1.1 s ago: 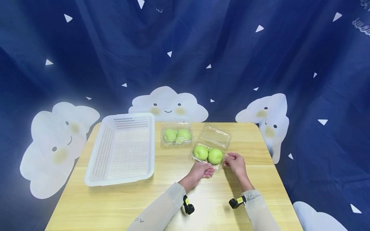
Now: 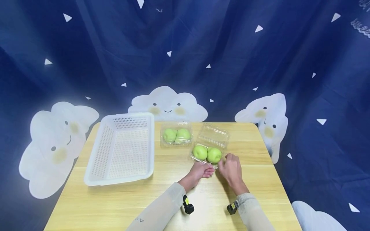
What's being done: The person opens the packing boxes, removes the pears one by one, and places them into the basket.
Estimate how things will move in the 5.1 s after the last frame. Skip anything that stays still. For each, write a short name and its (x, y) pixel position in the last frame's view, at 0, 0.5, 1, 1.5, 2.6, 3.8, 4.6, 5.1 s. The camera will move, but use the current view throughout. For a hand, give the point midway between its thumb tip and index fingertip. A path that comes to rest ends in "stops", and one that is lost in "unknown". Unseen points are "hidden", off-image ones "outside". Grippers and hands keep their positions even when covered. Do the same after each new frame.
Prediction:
left hand: (212, 168) (211, 168) (207, 169) (203, 164) (200, 150) stops

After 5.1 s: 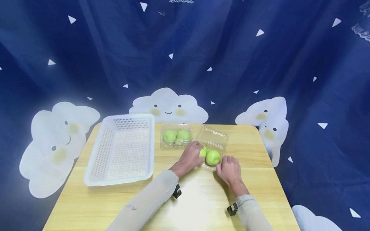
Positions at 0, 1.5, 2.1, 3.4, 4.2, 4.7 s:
green pear: (202, 152) (187, 140) (174, 135) (147, 128) (143, 134) (145, 138)
left hand: (202, 153) (188, 141) (174, 135) (146, 127) (141, 131) (143, 134)

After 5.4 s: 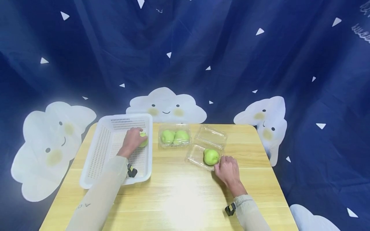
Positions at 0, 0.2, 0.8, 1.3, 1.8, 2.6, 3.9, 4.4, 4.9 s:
left hand: (142, 134) (142, 133) (148, 125) (158, 125) (171, 128) (195, 144) (210, 154) (213, 156) (214, 156)

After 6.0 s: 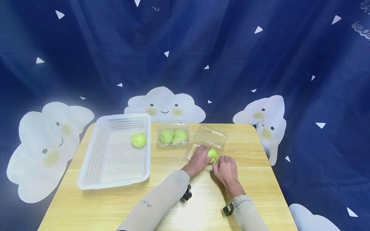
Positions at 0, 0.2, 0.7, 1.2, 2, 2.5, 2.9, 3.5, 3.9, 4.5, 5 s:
green pear: (212, 156) (212, 156) (212, 156) (210, 154) (203, 147) (198, 142) (193, 140) (185, 134) (178, 131) (168, 129) (156, 127)
left hand: (211, 153) (211, 153) (211, 154) (209, 152) (202, 145) (198, 140) (191, 138) (182, 132) (175, 129) (164, 126) (152, 125)

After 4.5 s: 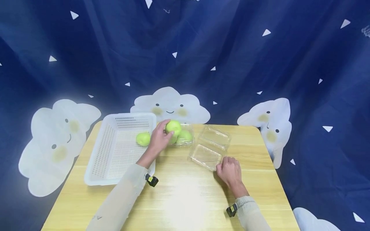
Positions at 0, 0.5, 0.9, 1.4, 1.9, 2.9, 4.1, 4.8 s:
green pear: (173, 128) (162, 126) (152, 126) (138, 129) (126, 140) (124, 152) hidden (119, 153)
left hand: (170, 126) (159, 124) (148, 125) (133, 127) (123, 137) (122, 148) (125, 142) (138, 136)
right hand: (222, 167) (222, 167) (222, 166) (223, 166) (224, 166) (231, 164) (232, 157) (219, 147)

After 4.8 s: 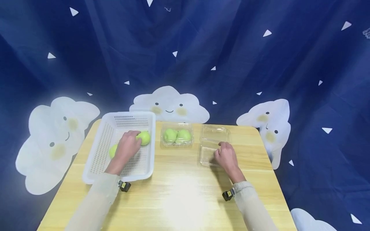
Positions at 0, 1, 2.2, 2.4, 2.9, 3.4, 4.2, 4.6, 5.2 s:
closed clear plastic box with two pears: (176, 135) (176, 135) (178, 135) (179, 136) (180, 142) (180, 149) (181, 155) stops
right hand: (218, 148) (199, 140) (195, 143) (195, 145) (197, 152) (198, 158) (200, 165) (199, 163) (201, 157)

